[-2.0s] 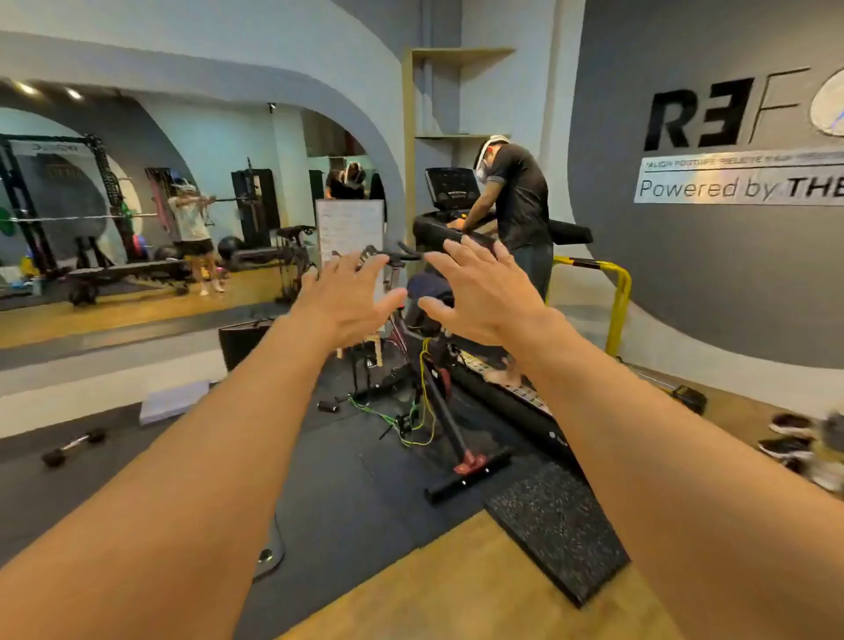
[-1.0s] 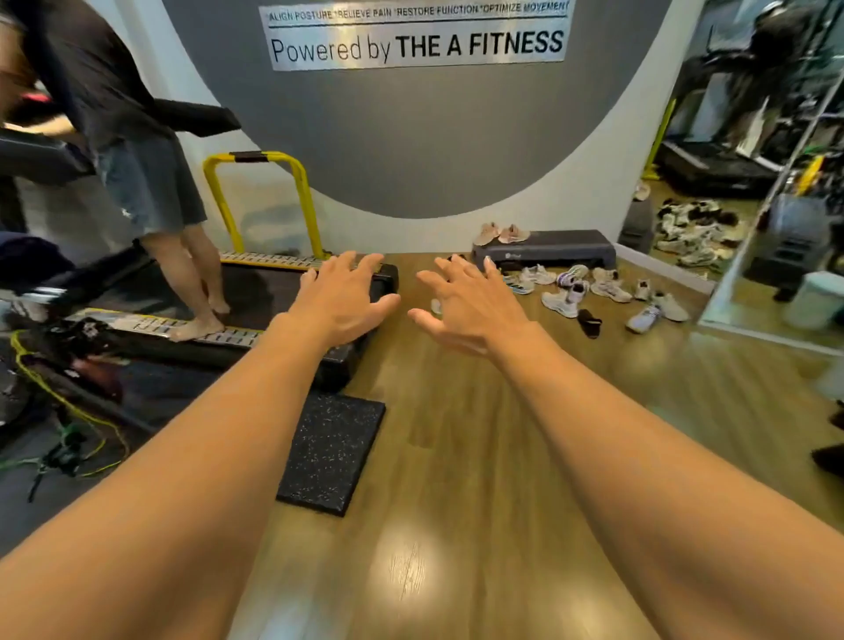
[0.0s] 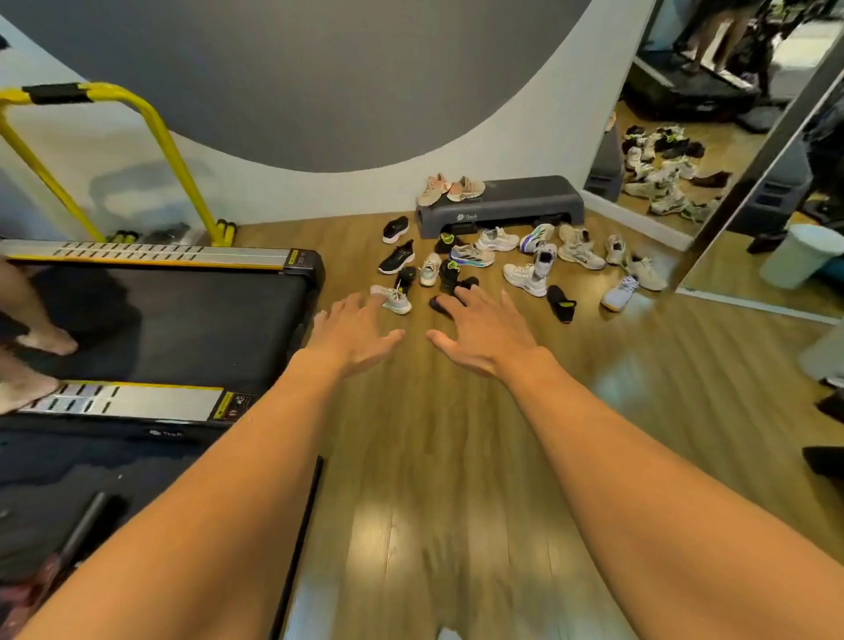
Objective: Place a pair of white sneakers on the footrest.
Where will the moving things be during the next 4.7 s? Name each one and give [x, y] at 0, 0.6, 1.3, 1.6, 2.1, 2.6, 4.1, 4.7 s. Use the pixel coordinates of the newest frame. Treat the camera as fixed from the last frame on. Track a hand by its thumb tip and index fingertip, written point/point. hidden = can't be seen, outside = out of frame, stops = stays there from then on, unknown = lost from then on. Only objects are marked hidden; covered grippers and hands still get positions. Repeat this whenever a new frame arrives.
left hand: [401, 328]/[382, 291] [400, 247]/[384, 236] [400, 210]/[384, 210] [395, 225]/[386, 228] [396, 283]/[391, 283] [394, 301]/[392, 305] [379, 294]/[379, 298] [376, 297]/[376, 300]
right hand: [428, 328]/[437, 294] [417, 235]/[424, 221] [402, 203]/[407, 202] [395, 218]/[399, 219] [396, 276]/[398, 276] [401, 295]/[402, 294] [424, 273]/[424, 272] [425, 265]/[421, 264]

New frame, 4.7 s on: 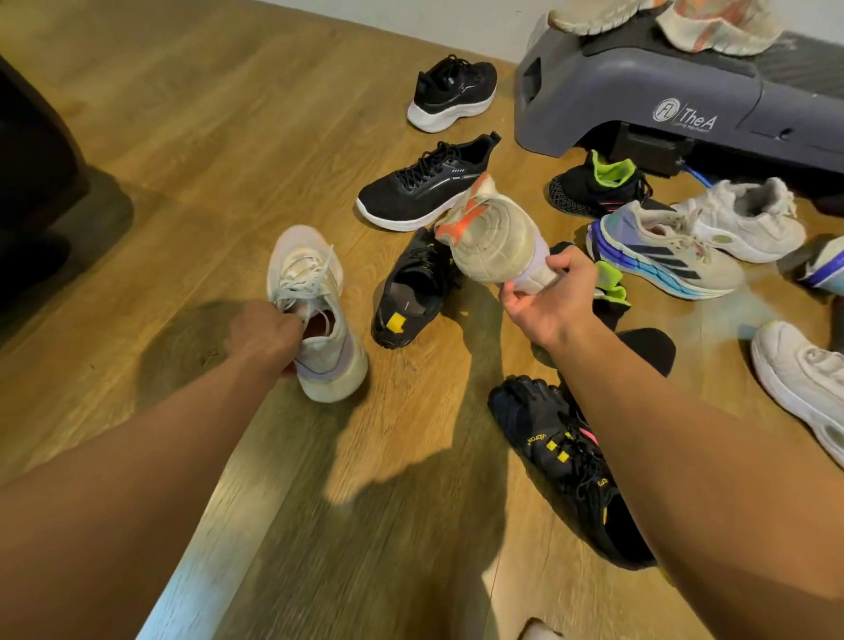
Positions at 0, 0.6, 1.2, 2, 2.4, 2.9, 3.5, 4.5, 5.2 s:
white sneaker with orange insole: [314, 310] [248, 349] [240, 341] hidden hidden hidden hidden hidden hidden
white sneaker with orange insole: [494, 241] [303, 317] [310, 325] hidden hidden hidden hidden hidden hidden
left hand: [289, 326]/[288, 332] [221, 360]/[216, 362] [264, 398]/[270, 386] unknown
right hand: [540, 261]/[517, 245] [284, 345]/[326, 342] [296, 379]/[302, 365] unknown

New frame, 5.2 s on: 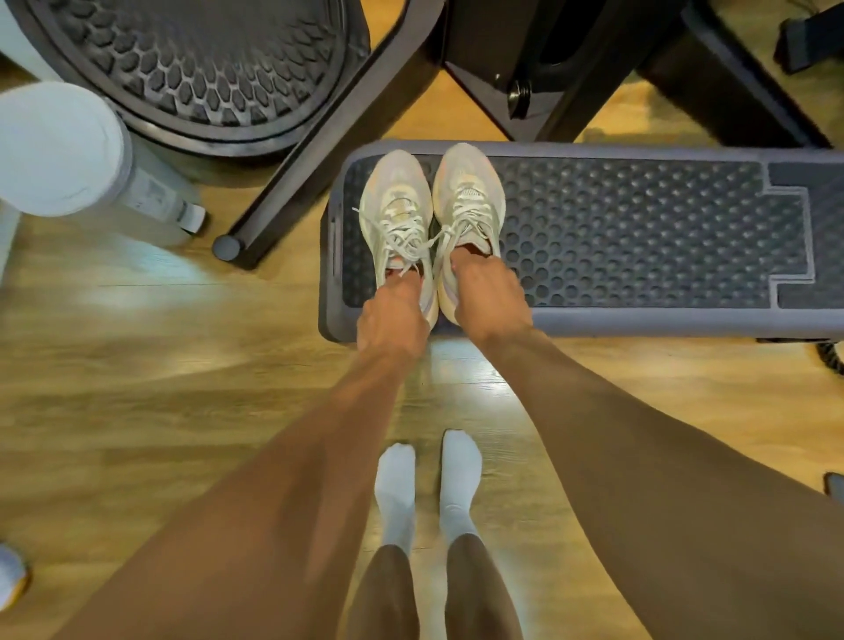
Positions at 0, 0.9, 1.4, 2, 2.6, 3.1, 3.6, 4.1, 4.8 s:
white sneaker with orange insole: [398, 227] [391, 224] [395, 266] [395, 266] hidden hidden hidden hidden hidden
left hand: [411, 314]/[413, 297] [399, 309]/[391, 276] [325, 236]/[305, 201] unknown
right hand: [468, 288]/[462, 268] [466, 293]/[459, 269] [337, 237]/[350, 203] unknown

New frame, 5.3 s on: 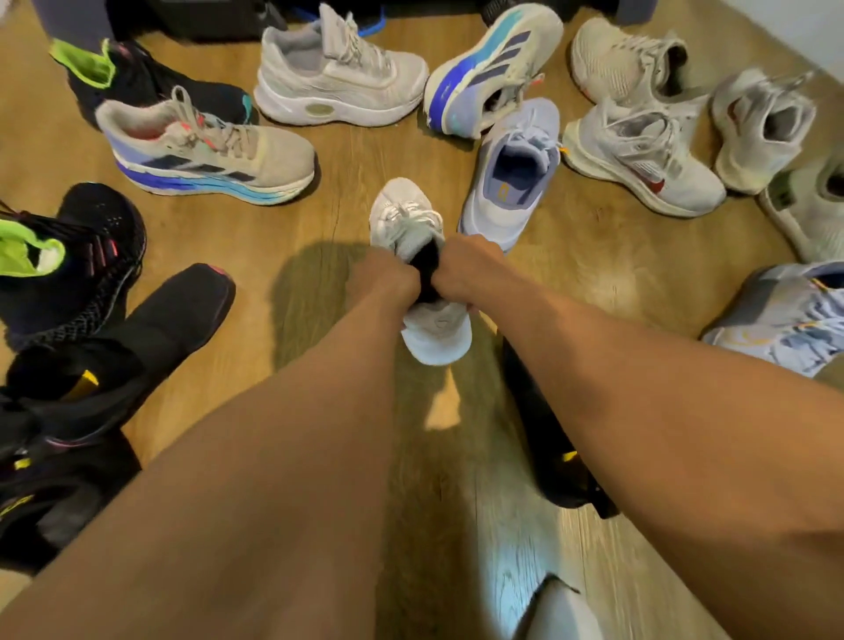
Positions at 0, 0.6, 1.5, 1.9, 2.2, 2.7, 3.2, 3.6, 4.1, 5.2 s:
white sneaker with gray lining: [419, 268] [211, 153] [173, 80] [187, 76] [165, 82] [277, 173] [306, 302] [301, 321] [168, 78] hidden
white sneaker with gray lining: [340, 77] [340, 77] [340, 77] [341, 61] [329, 24] [367, 210] [388, 301] [370, 307] outside hidden
left hand: [410, 277]/[398, 273] [203, 198]/[190, 199] [131, 104]/[128, 101] [154, 107]/[159, 109] [158, 161]/[155, 133] [192, 158]/[205, 163] [279, 306]/[266, 285] [289, 357]/[273, 336] outside/[16, 115] unknown
right hand: [441, 270]/[444, 275] [221, 168]/[238, 151] unknown

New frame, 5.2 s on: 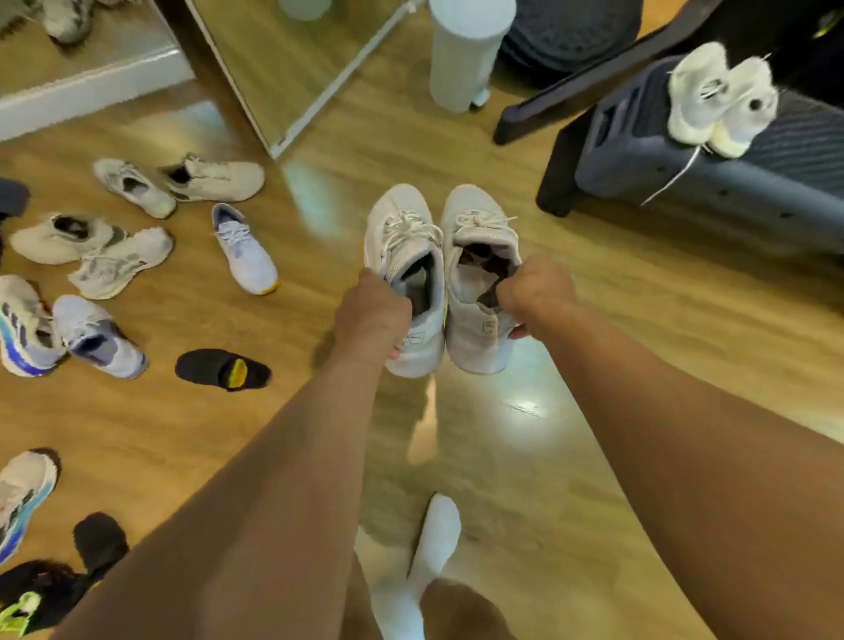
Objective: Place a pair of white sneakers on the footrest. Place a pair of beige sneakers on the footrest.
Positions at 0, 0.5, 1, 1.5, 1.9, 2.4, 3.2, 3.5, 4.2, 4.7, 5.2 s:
white sneaker with gray lining: [406, 277] [659, 170] outside [830, 102] [801, 110] [794, 120] [784, 151] [784, 151] [784, 151] hidden hidden
white sneaker with gray lining: [480, 277] [781, 165] outside outside outside outside outside outside hidden hidden hidden
left hand: [393, 299]/[383, 289] [656, 166]/[637, 164] outside/[843, 95] [842, 103]/[822, 97] [813, 114]/[797, 103] [809, 124]/[788, 110] outside outside outside outside [408, 154]/[203, 191]
right hand: [494, 299]/[504, 293] [749, 208]/[765, 208] outside outside outside outside outside outside unknown

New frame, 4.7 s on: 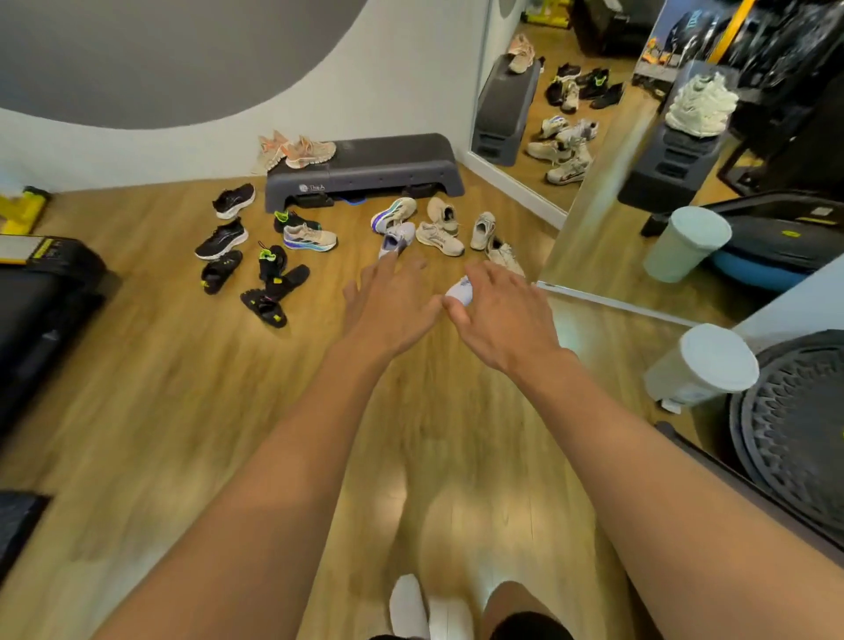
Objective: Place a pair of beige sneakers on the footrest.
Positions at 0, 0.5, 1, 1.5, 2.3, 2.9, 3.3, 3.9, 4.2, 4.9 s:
beige knit sneaker with green heel: [504, 256] [504, 256] [504, 256] [504, 256] [504, 256] [510, 266] [518, 244] [466, 195] stops
left hand: [438, 295]/[422, 260] [420, 215]/[405, 195] [407, 154]/[402, 145] [459, 123]/[458, 119] [501, 205]/[504, 205] [501, 245]/[510, 244] [505, 235]/[510, 232] [455, 195]/[455, 199] [450, 212]/[442, 213] [420, 203]/[426, 207]
right hand: [450, 297]/[468, 283] [429, 212]/[443, 205] [419, 155]/[432, 155] [471, 133]/[485, 140] [501, 205]/[501, 210] [488, 248]/[488, 254] [499, 244]/[500, 244] [471, 203]/[474, 204] [470, 200]/[473, 200] [472, 209]/[470, 207]

